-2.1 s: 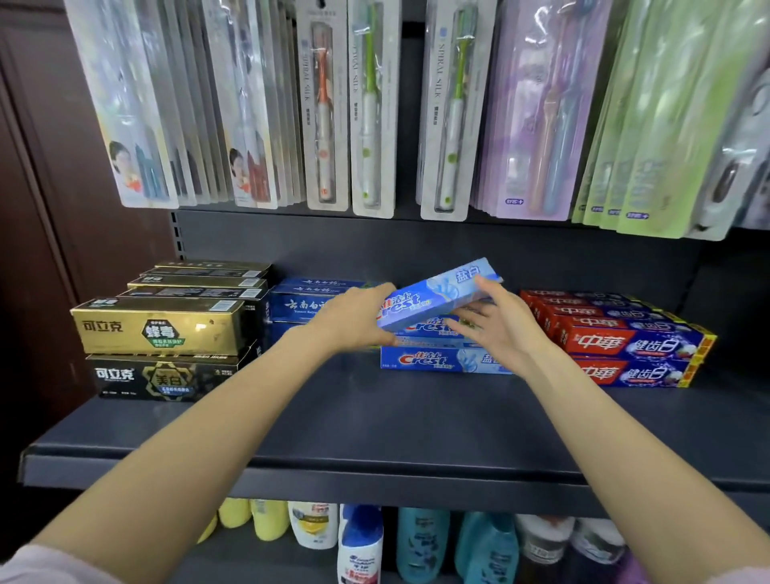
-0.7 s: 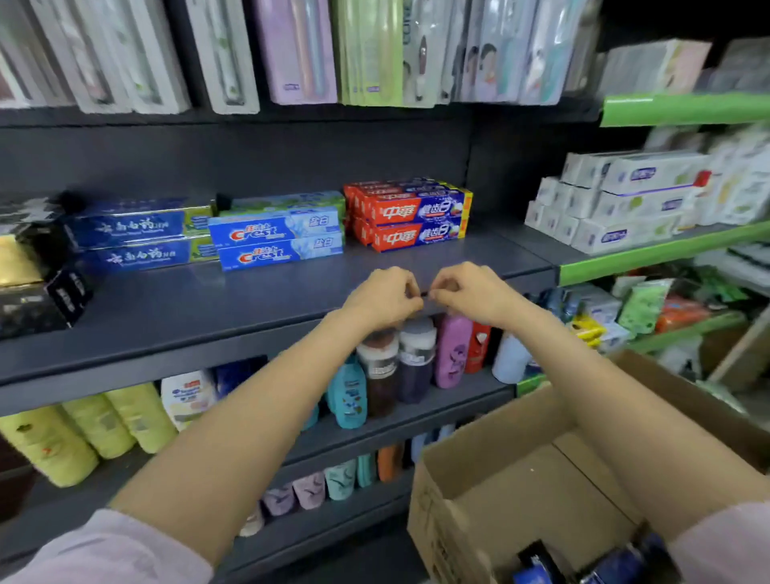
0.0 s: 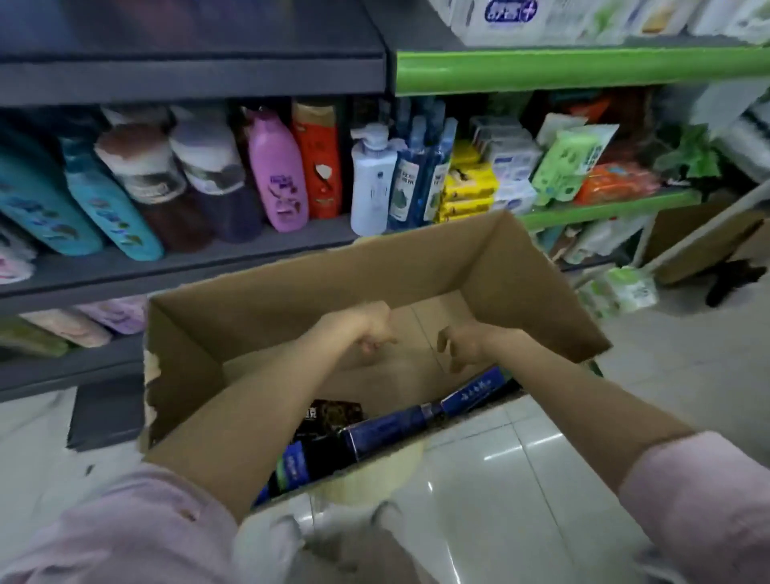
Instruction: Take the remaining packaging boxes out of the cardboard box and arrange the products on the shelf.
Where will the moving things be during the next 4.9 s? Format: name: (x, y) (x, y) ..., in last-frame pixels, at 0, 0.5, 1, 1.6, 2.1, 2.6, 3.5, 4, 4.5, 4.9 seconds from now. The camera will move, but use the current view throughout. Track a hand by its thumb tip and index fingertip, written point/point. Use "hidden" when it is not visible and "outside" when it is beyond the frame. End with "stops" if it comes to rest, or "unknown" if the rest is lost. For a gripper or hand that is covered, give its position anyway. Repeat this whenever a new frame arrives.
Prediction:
dark blue Yunnan Baiyao toothpaste box: (473, 393) (462, 389) (438, 319) (315, 188) outside outside outside outside stops
dark blue Yunnan Baiyao toothpaste box: (391, 430) (391, 430) (377, 356) (239, 174) outside outside outside outside outside outside
left hand: (393, 336)/(386, 338) (391, 379)/(386, 381) (387, 338)/(393, 355) (273, 135)/(278, 146) outside outside outside outside outside outside
right hand: (453, 372)/(442, 350) (456, 401)/(434, 383) (415, 275)/(407, 271) (299, 62)/(280, 129) outside outside outside outside outside outside

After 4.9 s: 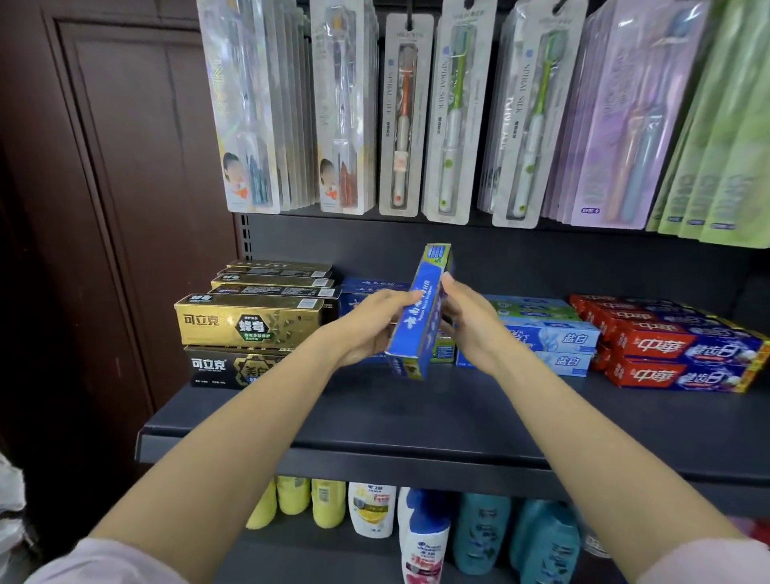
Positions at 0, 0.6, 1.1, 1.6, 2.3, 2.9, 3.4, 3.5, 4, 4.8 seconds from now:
dark blue Yunnan Baiyao toothpaste box: (421, 311) (407, 311) (403, 319) (397, 321) stops
green and blue Crest toothpaste box: outside outside outside outside outside outside outside outside outside (157, 426)
black toothpaste box: outside outside outside outside outside outside outside outside (735, 567) (254, 360)
left hand: (424, 296)/(432, 312) (402, 313)/(407, 279) (383, 327)/(396, 293) (504, 377)/(501, 369) outside outside outside outside outside (180, 302)/(179, 334)
right hand: (438, 276)/(422, 289) (425, 311)/(418, 279) (433, 318)/(414, 290) (532, 375)/(519, 368) outside outside outside outside outside (238, 364)/(237, 318)

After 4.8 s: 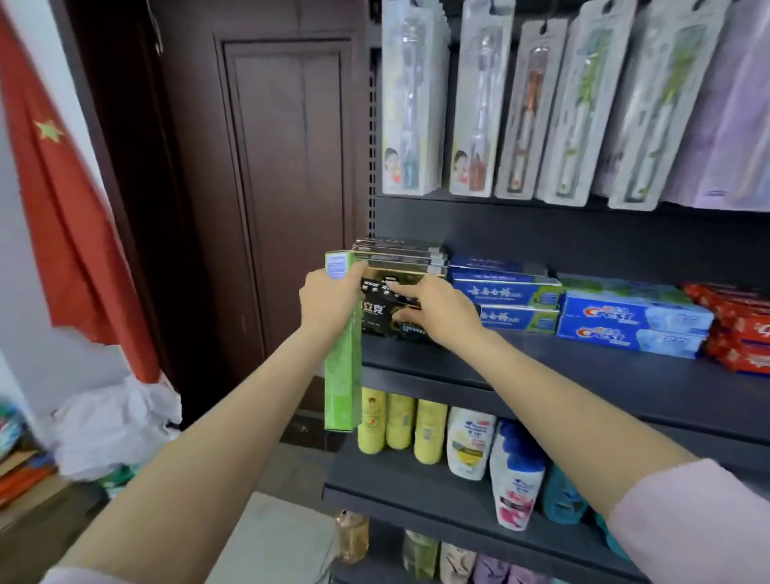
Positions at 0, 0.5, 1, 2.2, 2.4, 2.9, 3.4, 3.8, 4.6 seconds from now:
green and blue Crest toothpaste box: (343, 343) (376, 318) (526, 295) (636, 346) (649, 348) (656, 350) stops
black toothpaste box: (387, 313) (413, 335) (381, 329) stops
left hand: (362, 258)/(354, 283) (361, 240)/(369, 262) (546, 257)/(539, 248) (622, 346)/(617, 312) (622, 344)/(625, 314) outside/(760, 466) outside outside outside
right hand: (392, 308)/(389, 275) (377, 295)/(375, 293) (531, 303)/(531, 283) (676, 357)/(664, 324) (687, 358)/(677, 327) outside outside outside outside

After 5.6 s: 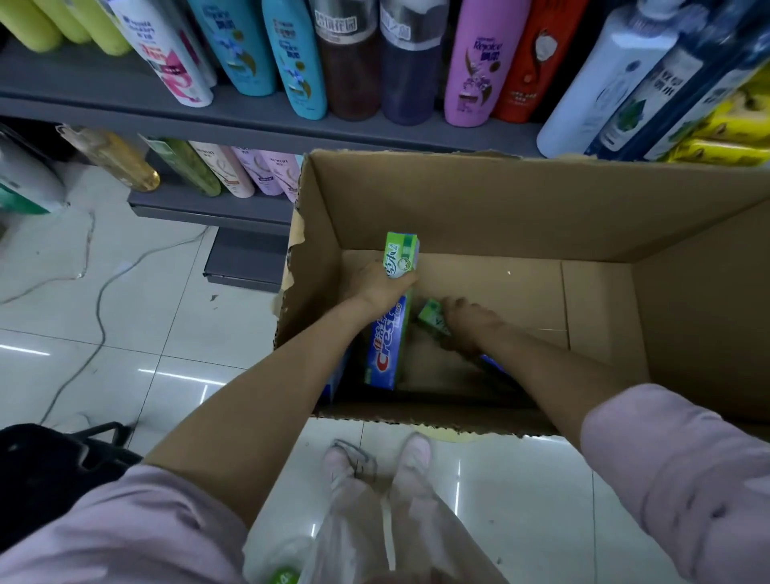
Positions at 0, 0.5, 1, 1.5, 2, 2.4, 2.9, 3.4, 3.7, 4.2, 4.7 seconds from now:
green and blue Crest toothpaste box: (391, 313) (414, 312) (426, 305) (435, 196) outside hidden hidden hidden hidden hidden hidden
green and blue Crest toothpaste box: (463, 337) (449, 308) (462, 301) (487, 197) outside outside outside outside outside outside outside
light blue Crest toothpaste box: (333, 379) (333, 379) (346, 331) (373, 230) outside hidden hidden hidden hidden hidden hidden
left hand: (415, 272)/(408, 284) (391, 270)/(401, 287) (382, 301)/(370, 288) (393, 120)/(395, 140) outside outside outside outside outside outside outside
right hand: (439, 339)/(447, 302) (407, 309)/(417, 281) (420, 292)/(435, 267) (438, 157)/(450, 133) outside outside outside outside outside outside outside

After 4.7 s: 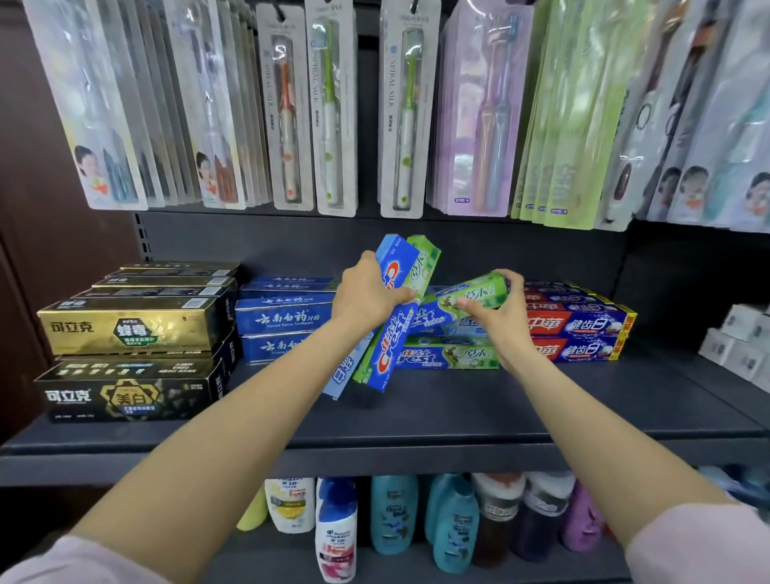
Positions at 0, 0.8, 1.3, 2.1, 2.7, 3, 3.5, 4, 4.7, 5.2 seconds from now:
green and blue Crest toothpaste box: (397, 315) (411, 323) (426, 313) (438, 368) stops
green and blue Crest toothpaste box: (450, 306) (421, 336) (421, 336) (421, 336) (421, 336) hidden hidden hidden hidden hidden
light blue Crest toothpaste box: (369, 315) (360, 333) (358, 329) (391, 317) (415, 304) (429, 340) (461, 338) stops
gold toothpaste box: (126, 329) (126, 329) (126, 329) (126, 329) (126, 329) (126, 329) (126, 329) (132, 329) (156, 331) (156, 331)
left hand: (417, 286)/(382, 273) (419, 300)/(403, 296) (409, 325)/(396, 308) (436, 276)/(418, 283) (398, 309)/(393, 292) (384, 344)/(392, 312) (280, 307)/(290, 294) (98, 275)/(109, 294) (77, 250)/(134, 275) (82, 253)/(145, 278)
right hand: (454, 300)/(487, 274) (425, 294)/(410, 302) (440, 294)/(489, 264) (413, 330)/(418, 300) (452, 311)/(426, 284) (437, 345)/(429, 309) (314, 326)/(311, 286) (95, 326)/(162, 279) (129, 279)/(171, 267) (142, 281)/(182, 267)

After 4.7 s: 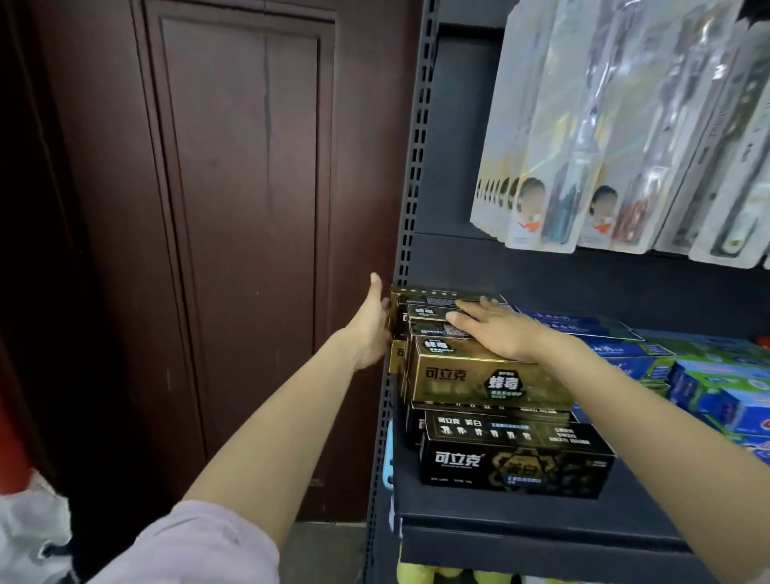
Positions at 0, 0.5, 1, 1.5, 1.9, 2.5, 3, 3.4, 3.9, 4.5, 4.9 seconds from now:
black toothpaste box: (515, 460) (515, 460) (515, 460) (515, 460) (515, 460) (506, 454) (477, 448) (482, 449) (494, 445) (491, 445) (485, 445)
gold toothpaste box: (493, 379) (493, 379) (493, 379) (490, 371) (487, 367) (494, 374) (494, 374) (494, 372) (482, 366) (485, 371) (486, 374)
left hand: (379, 275)/(399, 300) (386, 279)/(414, 305) (392, 279)/(418, 303) (409, 314)/(439, 324) (415, 435)/(414, 378) (434, 417)/(427, 374) (459, 399)/(426, 359) (438, 398)/(433, 381) (438, 366)/(418, 353) (466, 399)/(440, 382) (469, 424)/(420, 371)
right hand: (447, 313)/(455, 298) (448, 315)/(460, 297) (451, 311)/(459, 295) (454, 340)/(457, 314) (465, 375)/(465, 323) (475, 447)/(481, 391) (455, 464)/(461, 399) (485, 455)/(527, 354) (534, 382)/(543, 336) (508, 419)/(531, 336) (506, 455)/(529, 346)

